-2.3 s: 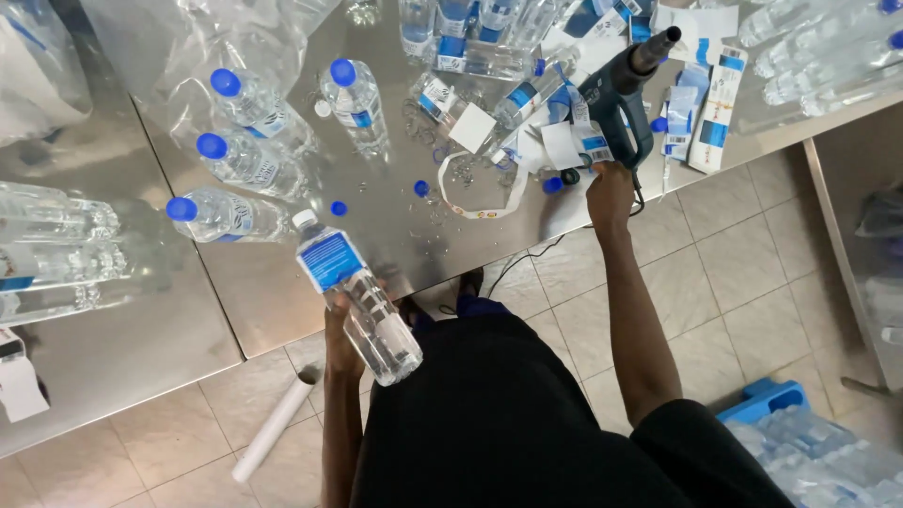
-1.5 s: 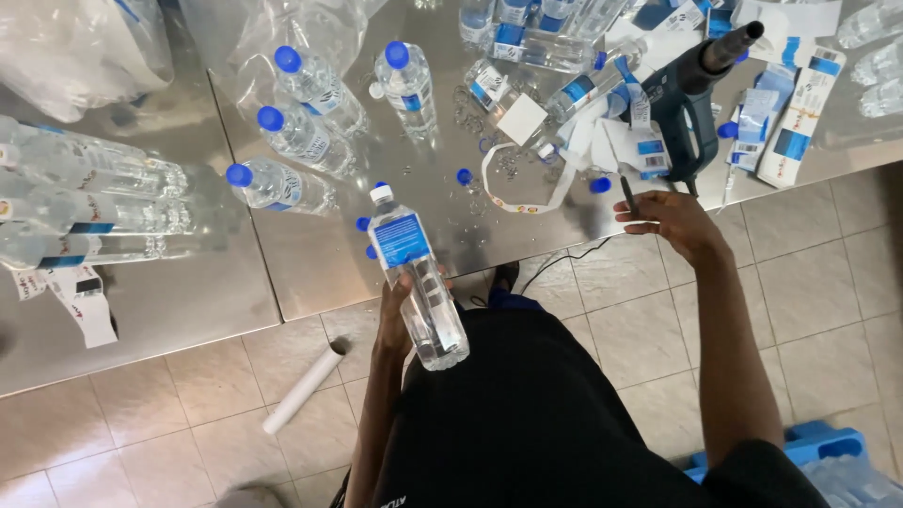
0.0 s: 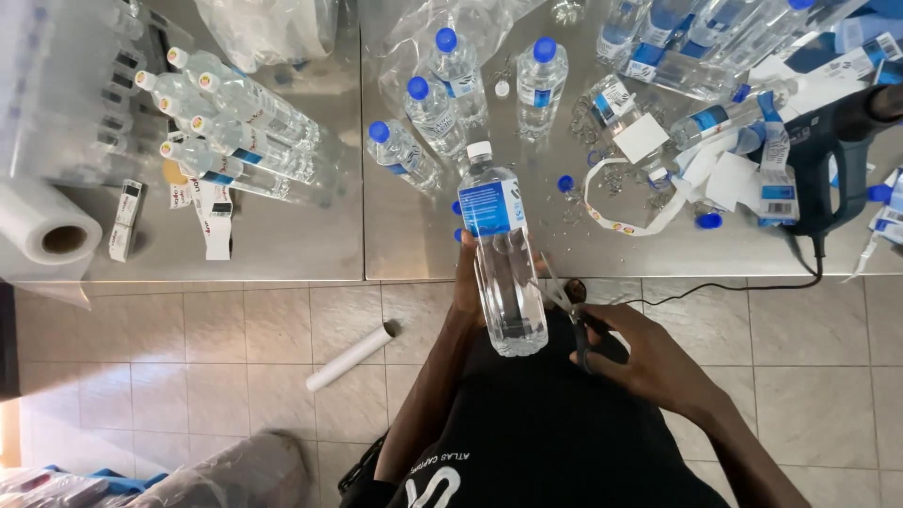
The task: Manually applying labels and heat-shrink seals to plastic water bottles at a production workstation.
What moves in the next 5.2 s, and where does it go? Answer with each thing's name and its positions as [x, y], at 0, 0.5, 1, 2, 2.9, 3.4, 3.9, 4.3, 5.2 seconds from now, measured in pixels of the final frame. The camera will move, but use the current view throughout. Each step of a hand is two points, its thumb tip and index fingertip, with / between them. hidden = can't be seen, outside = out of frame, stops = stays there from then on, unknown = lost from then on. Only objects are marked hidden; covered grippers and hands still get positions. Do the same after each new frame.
clear water bottle with white cap: [502, 254] [507, 268] [506, 266] [524, 269] [519, 267] [513, 256] [500, 269] [519, 262] [549, 313]
black-handled scissors: [576, 313] [559, 324] [551, 321] [548, 303] [544, 289] [653, 247] [724, 253] [733, 204] [736, 227]
blue and white Aqua Wells label: [491, 207] [502, 234] [502, 234] [523, 240] [514, 248] [507, 239] [489, 248] [515, 245] [556, 258]
left hand: [462, 234]/[523, 222] [481, 242]/[533, 231] [493, 247]/[521, 230] [514, 238]/[525, 220] [527, 271]/[525, 234] [503, 252]/[514, 214] [486, 262]/[513, 222] [510, 264]/[537, 224] [553, 361]/[564, 229]
right hand: [579, 357]/[577, 308] [566, 364]/[551, 291] [562, 366]/[547, 298] [555, 343]/[548, 279] [557, 327]/[551, 263] [646, 269]/[665, 218] [724, 258]/[727, 247] [703, 226]/[703, 210] [586, 183]/[586, 176]

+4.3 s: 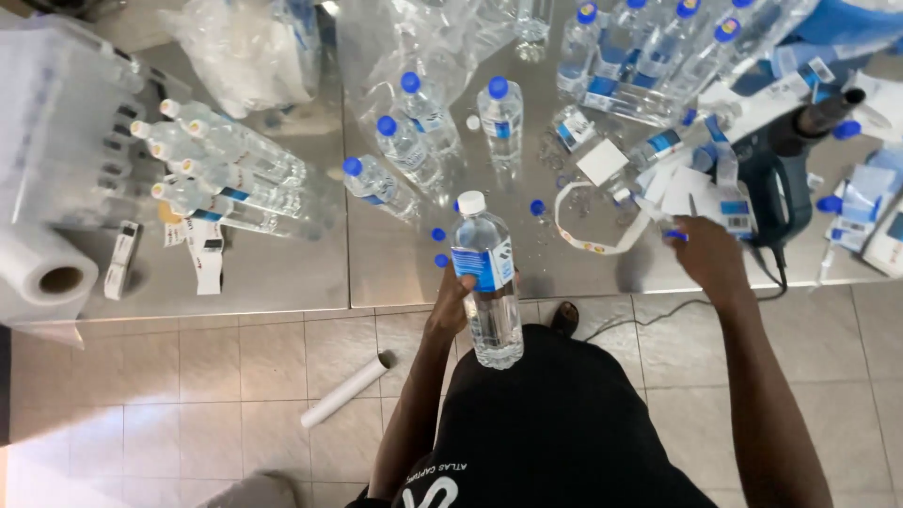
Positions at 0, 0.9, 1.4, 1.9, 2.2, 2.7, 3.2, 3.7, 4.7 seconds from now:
clear water bottle with white cap: [487, 282] [520, 330] [478, 251] [471, 260] stops
black-handled scissors: [694, 219] [701, 241] stops
blue and white Aqua Wells label: [483, 267] [523, 277] [672, 137] stops
curled white sticker strip: [595, 248] [595, 248] [595, 248] [584, 241] [593, 235] [601, 225] [609, 221] [608, 221] [604, 228]
left hand: [470, 283]/[499, 245] [519, 374]/[526, 248] [505, 272]/[472, 222] [502, 278]/[462, 224] [488, 309]/[455, 292] [596, 238]/[597, 241] [606, 230]/[606, 234] stops
right hand: [665, 241]/[664, 225] [540, 205]/[539, 199] [719, 174]/[731, 171] [592, 247]/[592, 232] [603, 241]/[607, 230] [615, 241]/[615, 233] [621, 239]/[623, 234] [621, 239]/[624, 237] [627, 233]/[620, 234]

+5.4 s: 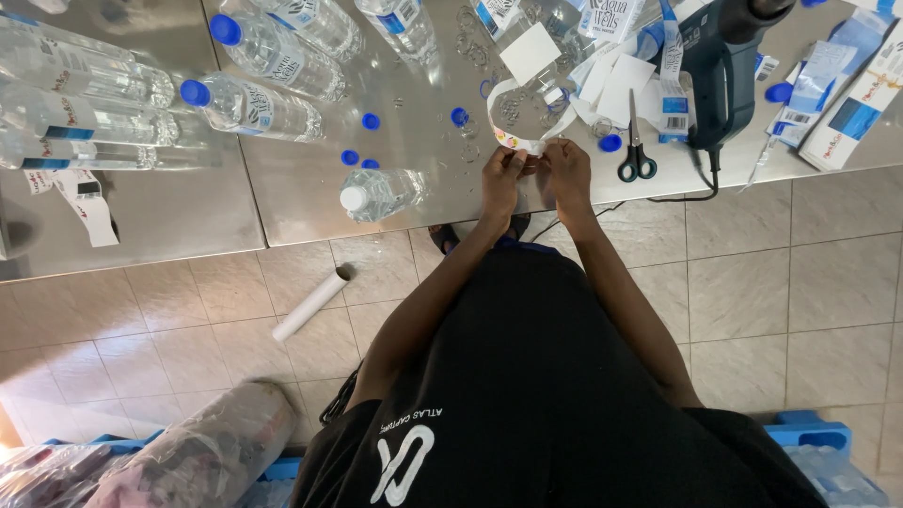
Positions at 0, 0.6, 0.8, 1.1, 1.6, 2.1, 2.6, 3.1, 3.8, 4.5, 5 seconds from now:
clear water bottle with white cap: [382, 193] [382, 193] [382, 193] [382, 193] [382, 193] [381, 191] [377, 192] [372, 194] [369, 199] [359, 200] [356, 206]
small round sticker: hidden [537, 150] [570, 136] [568, 141] [387, 190] [341, 200] stops
left hand: [525, 147]/[529, 154] [518, 149]/[523, 155] [507, 145]/[512, 150] [508, 155]/[493, 145] [365, 243]/[352, 225] [334, 223]/[298, 204] [335, 222]/[298, 199] [333, 219]/[301, 195] [331, 210]/[317, 186] [330, 214]/[304, 190] [328, 220]/[318, 191]
right hand: [547, 146]/[542, 151] [548, 146]/[541, 147] [571, 140]/[564, 141] [568, 133]/[568, 141] [395, 184]/[397, 180] [346, 198]/[350, 194] [347, 201]/[346, 199] [343, 208]/[340, 205] [360, 213]/[334, 209] [331, 202]/[334, 191] [339, 212]/[335, 189]

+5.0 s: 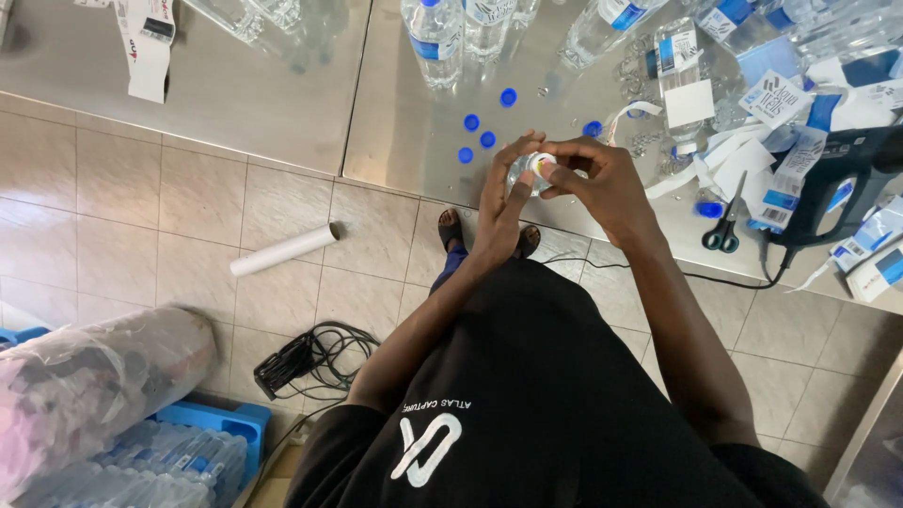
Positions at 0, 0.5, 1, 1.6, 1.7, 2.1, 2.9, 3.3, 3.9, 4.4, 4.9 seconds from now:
clear water bottle with white cap: [529, 172] [529, 170] [510, 156] [518, 157] [519, 154] [511, 146] stops
small round sticker: [543, 167] [545, 165] [521, 132] [561, 78] [560, 79] hidden hidden hidden hidden hidden hidden
long label with white backing: hidden hidden hidden hidden hidden hidden outside [871, 353] outside [843, 242] [654, 216]
left hand: [532, 175]/[537, 142] [551, 196]/[530, 138] [540, 192]/[500, 140] [555, 169]/[530, 156] [558, 169]/[533, 158] [620, 180]/[617, 137] [822, 274]/[853, 258] [836, 286]/[899, 262] outside [811, 235]/[813, 207] [646, 175]/[680, 145]
right hand: [544, 171]/[542, 148] [541, 165]/[538, 146] [617, 228]/[613, 214] [854, 304]/[885, 270] [852, 296]/[887, 263] [874, 287]/[880, 274] outside [892, 388]/[894, 378] outside [773, 255]/[869, 230] [637, 235]/[652, 218]

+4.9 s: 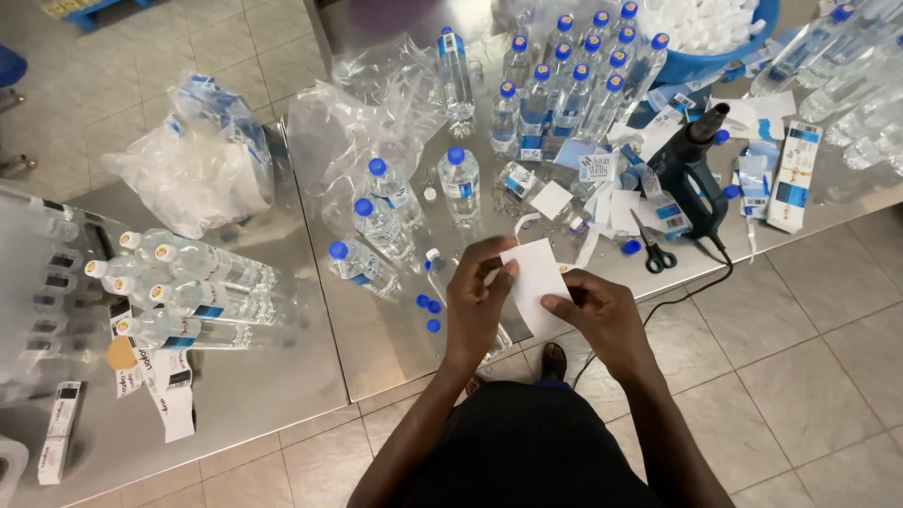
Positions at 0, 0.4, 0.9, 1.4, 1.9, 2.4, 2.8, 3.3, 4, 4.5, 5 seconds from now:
long label with white backing: [538, 286] [560, 290] [625, 283] [676, 257] [685, 247] [699, 204] [668, 220] [635, 232] [704, 234] [668, 203] [651, 217]
white backing paper piece: hidden hidden hidden hidden [598, 197] [634, 197] [634, 197] hidden hidden hidden hidden
white backing paper piece: hidden hidden hidden hidden hidden hidden [651, 232] [590, 232] [610, 198] hidden hidden
left hand: [510, 268]/[512, 241] [553, 300]/[562, 265] [614, 259]/[620, 244] [655, 225]/[646, 212] [600, 194]/[599, 198] [699, 238]/[690, 216] [658, 241]/[648, 227] [564, 245]/[569, 243] [603, 182]/[594, 163] [639, 231]/[629, 220] [607, 243]/[610, 236]
right hand: [540, 305]/[542, 288] [558, 295]/[566, 283] [620, 275]/[619, 268] [677, 252]/[667, 227] [695, 244]/[689, 239] [711, 224]/[712, 230] [668, 238]/[663, 250] [663, 237]/[638, 228] [729, 249]/[717, 249] [679, 226]/[667, 220] [674, 228]/[651, 218]

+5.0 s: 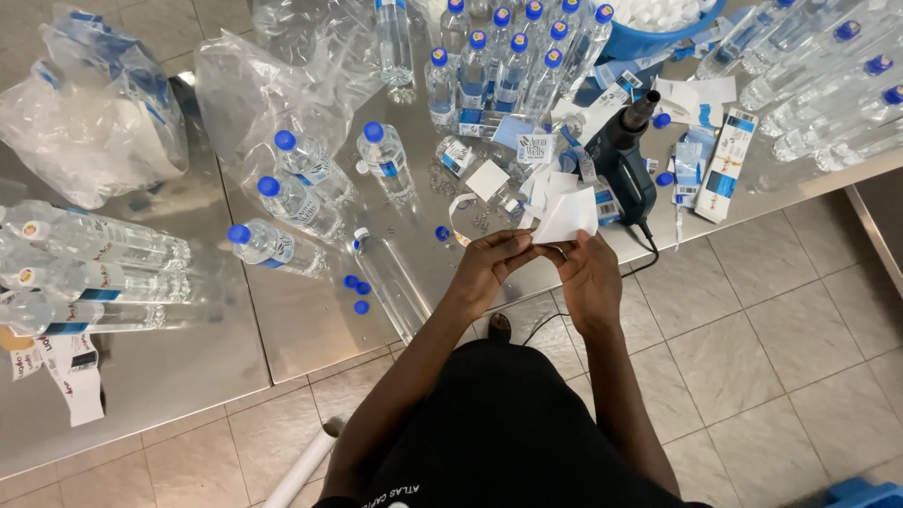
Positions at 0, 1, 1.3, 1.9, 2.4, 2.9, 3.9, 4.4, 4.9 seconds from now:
long label with white backing: [567, 216] [572, 221] [573, 220] [584, 234] [592, 231] [594, 237] [627, 235] [668, 223] [668, 220]
left hand: [524, 240]/[529, 232] [547, 245]/[540, 219] [521, 220]/[530, 237] [509, 218]/[517, 217] [535, 237]/[546, 238] [532, 233]/[540, 235] [552, 230]/[556, 228] [595, 242]/[595, 232] [593, 237]/[599, 231]
right hand: [585, 230]/[566, 218] [581, 240]/[579, 222] [604, 238]/[603, 216] [572, 239]/[575, 220] [576, 236]/[576, 222] [601, 240]/[591, 235] [654, 235]/[645, 230] [687, 222]/[677, 233] [693, 213]/[682, 233]

